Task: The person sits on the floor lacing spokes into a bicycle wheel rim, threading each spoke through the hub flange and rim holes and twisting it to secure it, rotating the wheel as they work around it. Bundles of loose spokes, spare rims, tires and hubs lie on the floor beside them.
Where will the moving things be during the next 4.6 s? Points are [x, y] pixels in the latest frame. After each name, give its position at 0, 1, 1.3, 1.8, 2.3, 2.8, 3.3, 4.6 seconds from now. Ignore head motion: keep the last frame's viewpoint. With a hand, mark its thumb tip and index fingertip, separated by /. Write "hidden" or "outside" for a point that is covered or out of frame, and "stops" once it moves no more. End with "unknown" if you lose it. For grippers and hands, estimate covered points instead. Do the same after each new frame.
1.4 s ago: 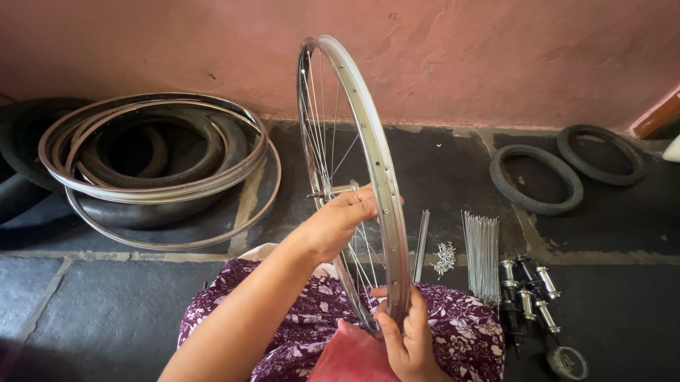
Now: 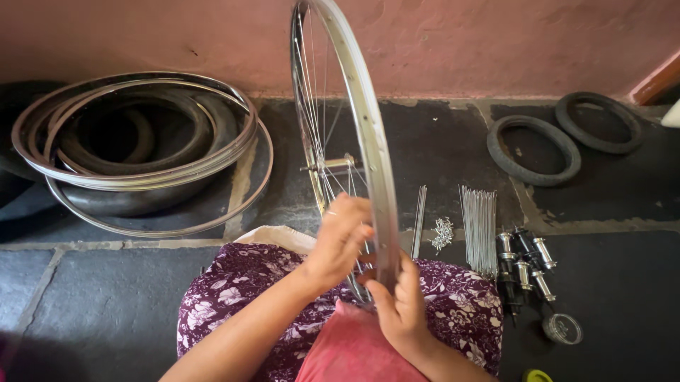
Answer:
partly laced bicycle wheel: [342, 157] [297, 148] [283, 146] [278, 155] [286, 152] [280, 147] [287, 149] [315, 153]
single steel spoke: hidden hidden hidden [432, 193] [413, 209] [400, 203] [393, 205] [339, 170]
left hand: [370, 228]/[373, 221] [265, 243]/[228, 201] [248, 244]/[223, 188] [235, 272]/[217, 215] [218, 252]/[205, 191] [198, 225]/[187, 163] [204, 233]/[198, 172] [248, 253]/[246, 198]
right hand: [369, 284]/[385, 245] [421, 245]/[426, 244] [417, 246]/[421, 244] [421, 222]/[426, 219] [428, 232]/[425, 222] [446, 225]/[433, 217] [438, 222]/[424, 215] [378, 181]/[378, 177]

